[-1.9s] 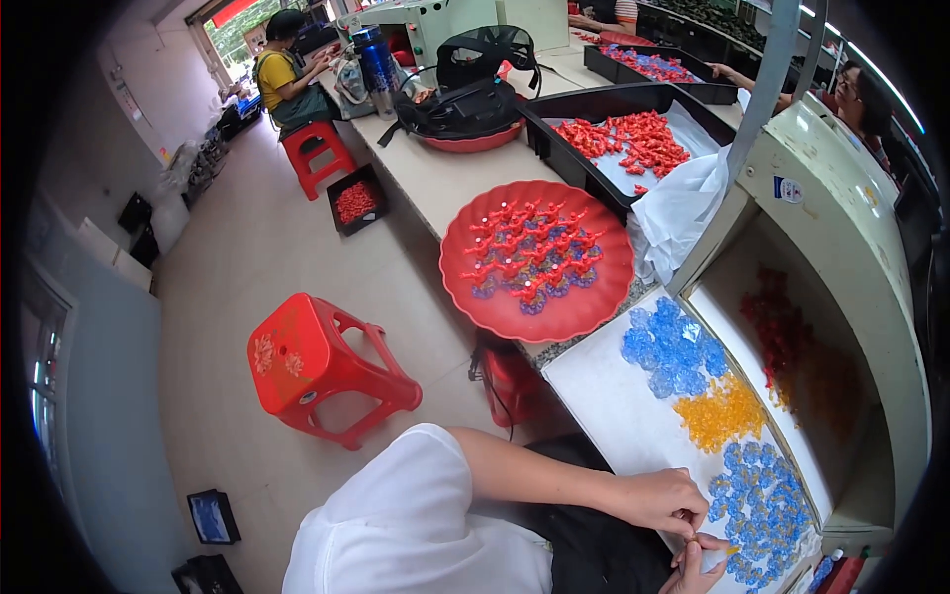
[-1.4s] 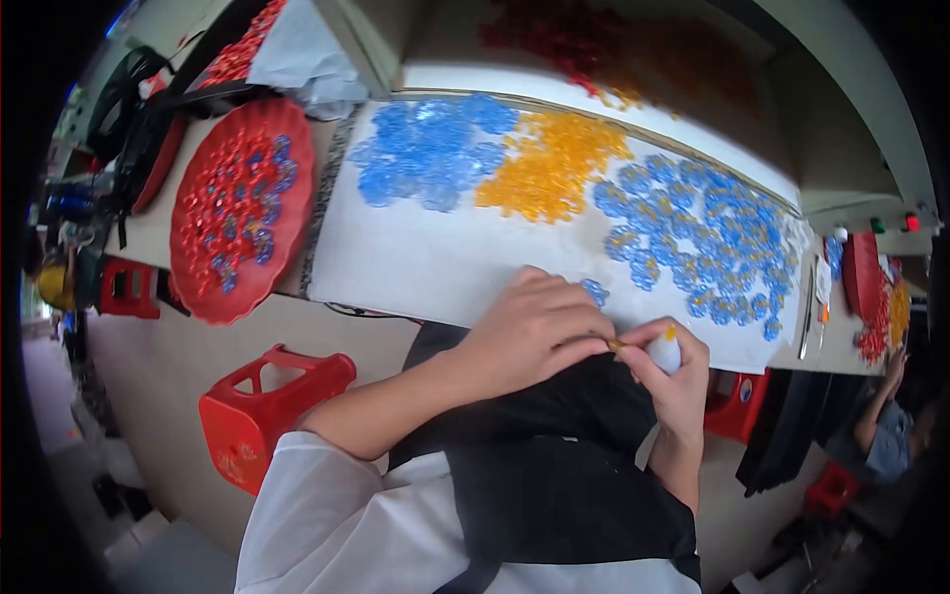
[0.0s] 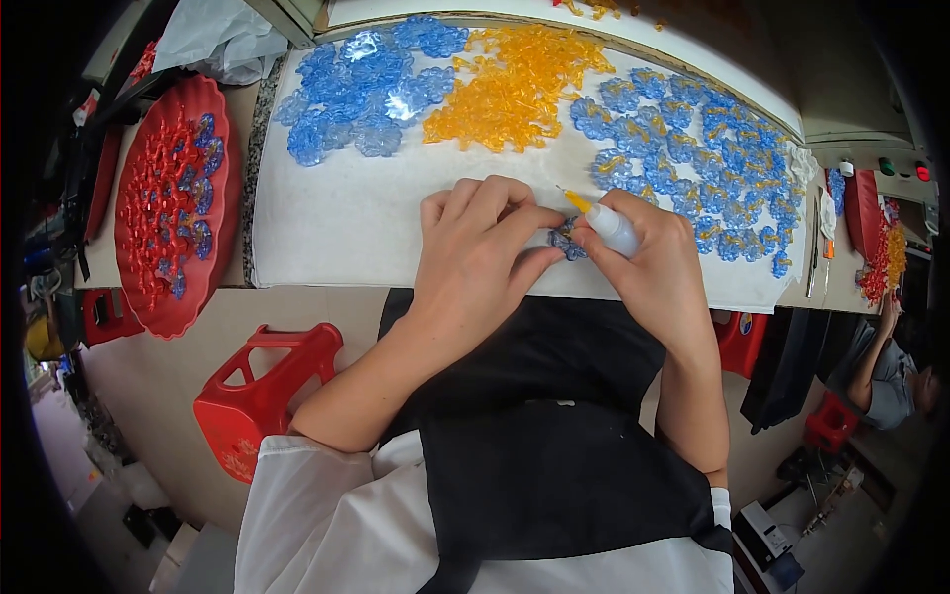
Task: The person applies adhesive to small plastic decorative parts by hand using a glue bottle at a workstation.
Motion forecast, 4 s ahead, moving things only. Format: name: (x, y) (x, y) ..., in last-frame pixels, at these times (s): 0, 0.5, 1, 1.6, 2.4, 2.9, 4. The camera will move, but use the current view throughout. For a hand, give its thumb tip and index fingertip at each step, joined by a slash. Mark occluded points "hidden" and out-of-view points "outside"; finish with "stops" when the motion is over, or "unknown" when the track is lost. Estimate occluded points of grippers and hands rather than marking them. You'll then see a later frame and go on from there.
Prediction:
white glue bottle with yellow nozzle: (609, 227) (599, 235) (594, 235) (610, 231) (704, 269) (740, 306) (668, 281)
blue plastic flower: (567, 241) (564, 243) (563, 240) (567, 240) (590, 251) (672, 235) (667, 227)
small orange plastic piece: (568, 230) (564, 238) (566, 235) (568, 233) (593, 249) (674, 232) (667, 226)
left hand: (545, 256)/(551, 227) (547, 255)/(545, 229) (549, 253)/(543, 227) (548, 254)/(555, 223) (559, 268)/(570, 235) (632, 240)/(644, 205) (468, 234)/(473, 196)
right hand: (583, 234)/(595, 222) (588, 241)/(597, 228) (585, 240)/(595, 227) (584, 237)/(596, 218) (664, 248)/(676, 240) (704, 283)/(715, 273) (662, 297)/(669, 247)

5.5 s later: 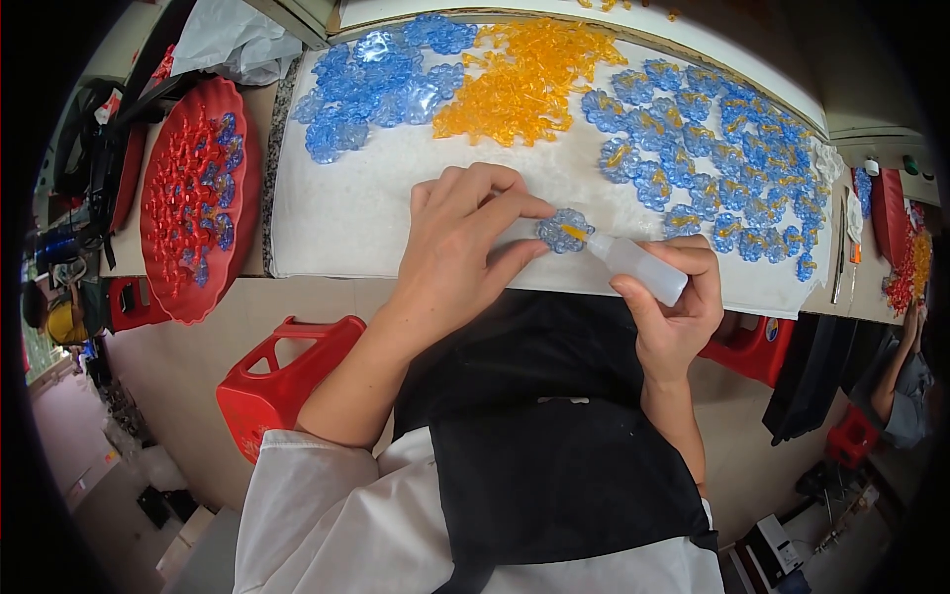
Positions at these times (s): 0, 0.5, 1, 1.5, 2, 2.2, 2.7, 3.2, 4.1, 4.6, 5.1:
white glue bottle with yellow nozzle: (641, 267) (640, 269) (640, 270) (639, 268) (671, 267) (671, 262) (667, 276) (666, 283) (648, 286) (608, 214) (605, 215)
small orange plastic piece: hidden hidden hidden hidden (441, 125) (445, 130) (498, 157) (627, 266) (583, 279) (559, 220) (561, 220)
left hand: (534, 251)/(543, 217) (533, 250)/(541, 215) (533, 250)/(541, 216) (532, 250)/(540, 215) (439, 141)/(429, 120) (436, 138)/(428, 127) (499, 169)/(482, 157) (591, 286)/(607, 269) (551, 281)/(550, 251) (542, 249)/(537, 212) (543, 249)/(539, 213)
right hand: (605, 279)/(650, 254) (605, 282)/(649, 255) (603, 282)/(647, 256) (602, 280)/(643, 256) (651, 281)/(686, 254) (644, 276)/(673, 238) (621, 274)/(648, 249) (615, 285)/(622, 270) (599, 284)/(609, 266) (569, 225)/(586, 208) (575, 221)/(586, 209)

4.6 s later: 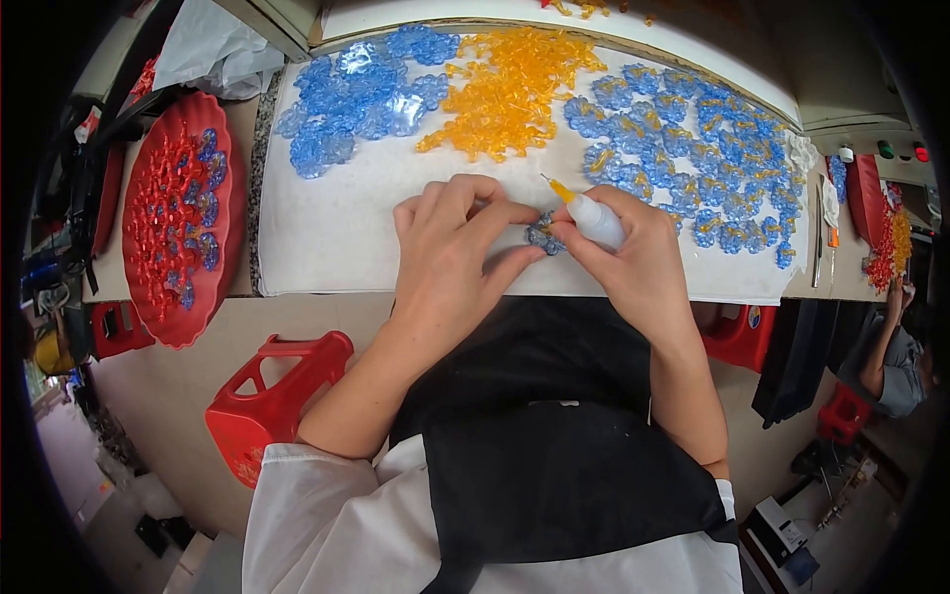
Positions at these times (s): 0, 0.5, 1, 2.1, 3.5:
white glue bottle with yellow nozzle: (594, 218) (591, 219) (578, 223) (567, 216) (680, 285)
blue plastic flower: (546, 233) (547, 235) (544, 236) (543, 237) (574, 201)
small orange plastic piece: (546, 226) (547, 226) (543, 229) hidden (575, 197)
left hand: (531, 256)/(526, 219) (532, 255)/(528, 221) (531, 254)/(526, 219) (533, 248)/(519, 221) (390, 124)/(389, 94)
right hand: (557, 231)/(572, 214) (563, 227)/(572, 214) (556, 227)/(576, 218) (565, 227)/(576, 218) (663, 302)/(681, 251)

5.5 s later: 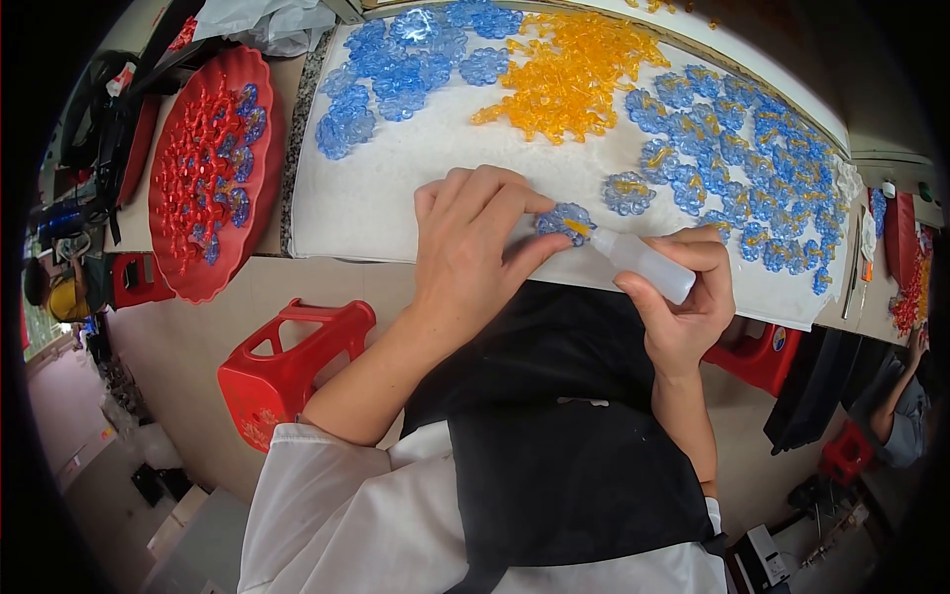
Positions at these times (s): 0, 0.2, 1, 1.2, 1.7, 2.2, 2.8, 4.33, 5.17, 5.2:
white glue bottle with yellow nozzle: (646, 264) (645, 265) (643, 263) (671, 262) (682, 258) (693, 258) (685, 285) (638, 234) (615, 235) (614, 236)
blue plastic flower: hidden (565, 225) (564, 223) (564, 223) (565, 222) (565, 222) hidden (586, 246) stops
small orange plastic piece: hidden hidden hidden (486, 114) (484, 114) (537, 103) (632, 260) (589, 239) hidden hidden
right hand: (608, 280)/(655, 250) (607, 280)/(654, 249) (604, 279)/(651, 249) (632, 276)/(679, 251) (655, 277)/(694, 247) (647, 265)/(678, 235) (624, 264)/(639, 250) (600, 239)/(616, 227) stops

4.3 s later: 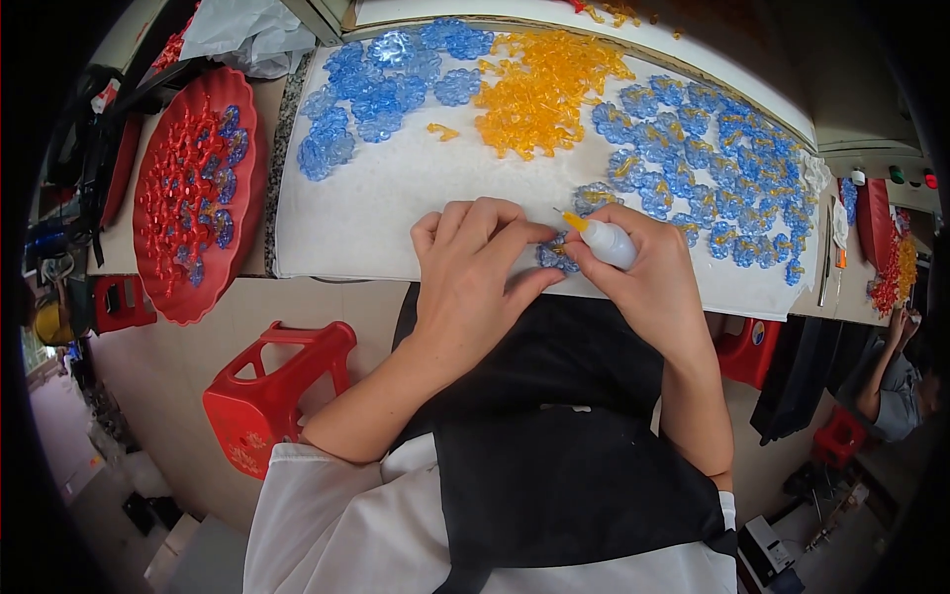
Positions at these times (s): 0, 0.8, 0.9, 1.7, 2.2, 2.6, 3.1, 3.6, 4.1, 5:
white glue bottle with yellow nozzle: (607, 241) (585, 243) (584, 244) (580, 232) (579, 237) (568, 238) (713, 278) (716, 301) (673, 289) (613, 265)
blue plastic flower: (558, 255) (554, 255) (553, 256) (553, 252) (550, 255) (549, 257) (611, 209) stops
small orange plastic piece: (560, 248) hidden hidden hidden hidden hidden (612, 206) stops
blue plastic flower: hidden hidden hidden hidden hidden hidden hidden hidden (552, 225) (566, 259)
left hand: (547, 278)/(542, 238) (543, 276)/(534, 240) (543, 276)/(533, 240) (543, 269)/(536, 234) (533, 263)/(530, 237) (530, 261)/(524, 233) (534, 204)/(533, 170) (384, 137)/(371, 105) (522, 257)/(534, 208) (526, 273)/(538, 254)
right hand: (571, 248)/(586, 235) (574, 252)/(587, 236) (575, 252)/(588, 237) (574, 245)/(587, 231) (562, 243)/(583, 229) (565, 248)/(583, 234) (671, 267)/(679, 251) (673, 284)/(685, 262) (656, 305)/(667, 252) (561, 267)/(578, 247)

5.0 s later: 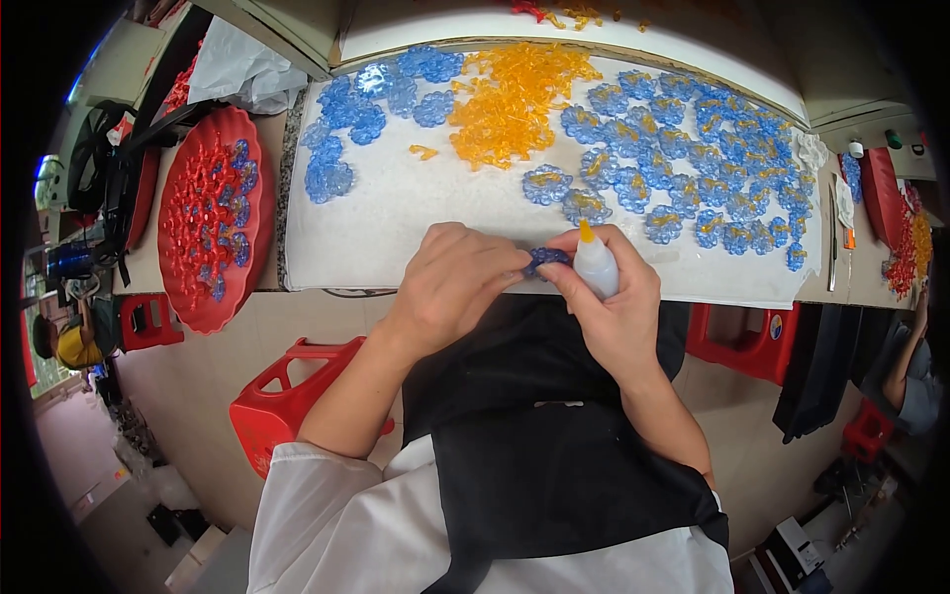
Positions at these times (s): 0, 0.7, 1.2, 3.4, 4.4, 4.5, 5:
white glue bottle with yellow nozzle: (595, 263) (619, 257) (614, 262) (616, 273) (649, 252) (647, 252) (624, 302)
small orange plastic piece: hidden hidden hidden hidden (503, 161) (503, 160) (560, 309)
left hand: (512, 276)/(518, 257) (536, 287)/(541, 223) (523, 269)/(538, 235) unknown
right hand: (543, 268)/(559, 248) (565, 265)/(579, 245) (574, 261)/(594, 230) (579, 291)/(623, 258) (627, 269)/(666, 248) (626, 263)/(656, 239) (573, 311)/(578, 294)

